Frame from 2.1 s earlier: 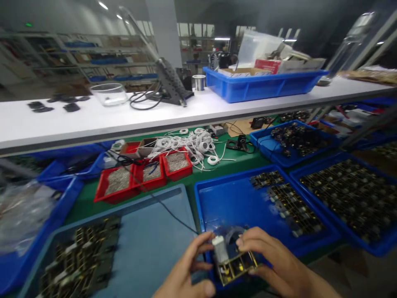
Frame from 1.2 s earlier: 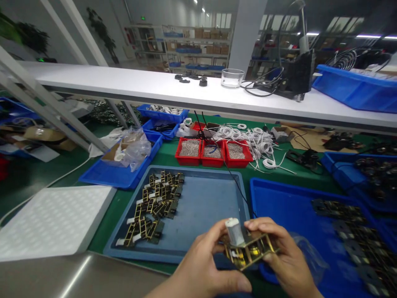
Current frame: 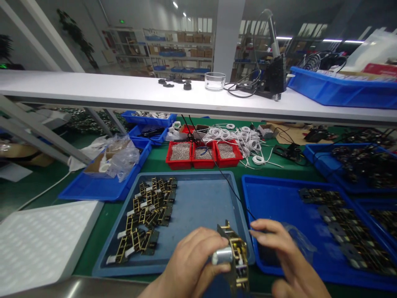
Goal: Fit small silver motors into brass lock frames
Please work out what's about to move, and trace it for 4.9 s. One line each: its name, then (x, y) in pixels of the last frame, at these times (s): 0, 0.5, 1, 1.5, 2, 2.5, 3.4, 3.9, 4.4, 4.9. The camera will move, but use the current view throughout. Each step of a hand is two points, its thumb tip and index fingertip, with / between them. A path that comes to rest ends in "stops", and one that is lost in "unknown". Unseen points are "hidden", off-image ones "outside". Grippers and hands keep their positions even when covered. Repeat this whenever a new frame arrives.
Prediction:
brass lock frame with silver motor: (235, 259) (231, 251) (228, 247) (225, 245) (223, 243) (223, 238) (225, 237) (219, 219) (216, 216) (225, 225)
left hand: (227, 270)/(229, 247) (224, 262)/(229, 246) (220, 246)/(222, 234) (217, 227)/(216, 229) (215, 220)/(213, 226) (213, 214)/(211, 223) (217, 217)/(213, 227) (208, 212)/(212, 214) (205, 211)/(210, 209) (219, 223)/(224, 238)
right hand: (268, 270)/(253, 240) (254, 261)/(238, 247) (244, 266)/(243, 231) (245, 264)/(234, 250) (239, 268)/(226, 261) unknown

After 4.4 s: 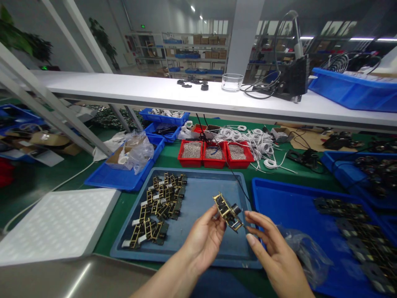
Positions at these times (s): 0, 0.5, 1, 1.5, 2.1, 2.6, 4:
brass lock frame with silver motor: (227, 213) (237, 222) (239, 229) stops
left hand: (217, 207)/(222, 205) (231, 220)/(236, 234) (232, 222)/(240, 243) (234, 223)/(242, 237) (234, 224)/(237, 236) (234, 222)/(237, 235) (230, 222)/(233, 234)
right hand: (250, 235)/(247, 215) (241, 234)/(243, 204) (242, 245)/(244, 211) (263, 259)/(246, 216) (252, 235)/(245, 214) (255, 235)/(247, 213) (258, 234)/(245, 216)

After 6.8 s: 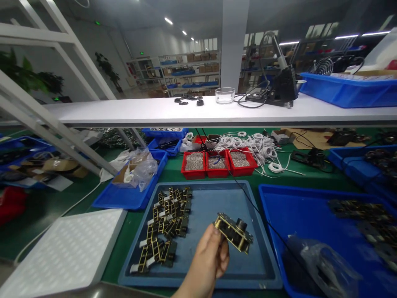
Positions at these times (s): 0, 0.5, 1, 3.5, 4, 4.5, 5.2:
brass lock frame with silver motor: (233, 233) (254, 245) (270, 258) hidden hidden (290, 252) (277, 251)
left hand: (219, 225)/(224, 238) (239, 234)/(241, 244) (257, 259)/(262, 245) unknown

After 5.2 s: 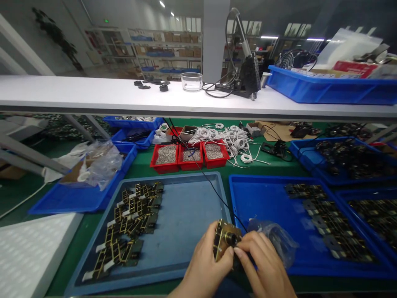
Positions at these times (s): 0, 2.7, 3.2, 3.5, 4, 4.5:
brass lock frame with silver motor: (227, 243) hidden hidden hidden (144, 253) (144, 253)
brass lock frame with silver motor: hidden (291, 182) (275, 199) (253, 222) (226, 245) (233, 258)
right hand: (240, 249)/(237, 254) (286, 182)/(288, 180) (280, 190)/(275, 187) (260, 223)/(252, 221) (249, 248)/(234, 225) (248, 266)/(233, 221)

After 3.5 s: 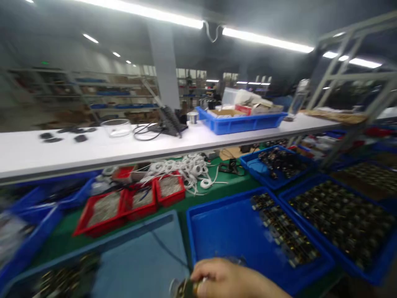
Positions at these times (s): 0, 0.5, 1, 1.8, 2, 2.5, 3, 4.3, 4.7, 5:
brass lock frame with silver motor: (188, 289) outside outside outside outside outside outside outside outside outside
right hand: (193, 287)/(191, 286) outside outside outside outside outside outside outside outside outside

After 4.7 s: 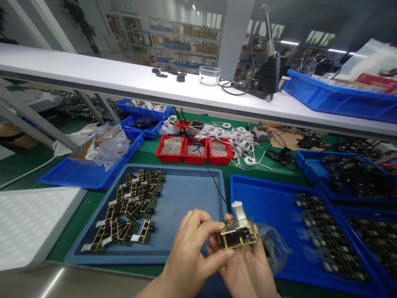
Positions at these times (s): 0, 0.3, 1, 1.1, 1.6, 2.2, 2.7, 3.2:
brass lock frame with silver motor: (238, 233) (237, 235) (234, 250) (232, 255) (220, 259) (204, 240) (209, 245) (221, 242)
left hand: (229, 247)/(226, 230) (228, 250)/(223, 229) outside/(222, 220) outside/(222, 220) (228, 289)/(231, 229) (203, 233)/(209, 230) (212, 236)/(212, 231) (226, 253)/(217, 227)
right hand: (251, 226)/(231, 218) (255, 226)/(235, 217) (231, 277)/(253, 215) (227, 280)/(252, 219) (219, 287)/(229, 249) unknown

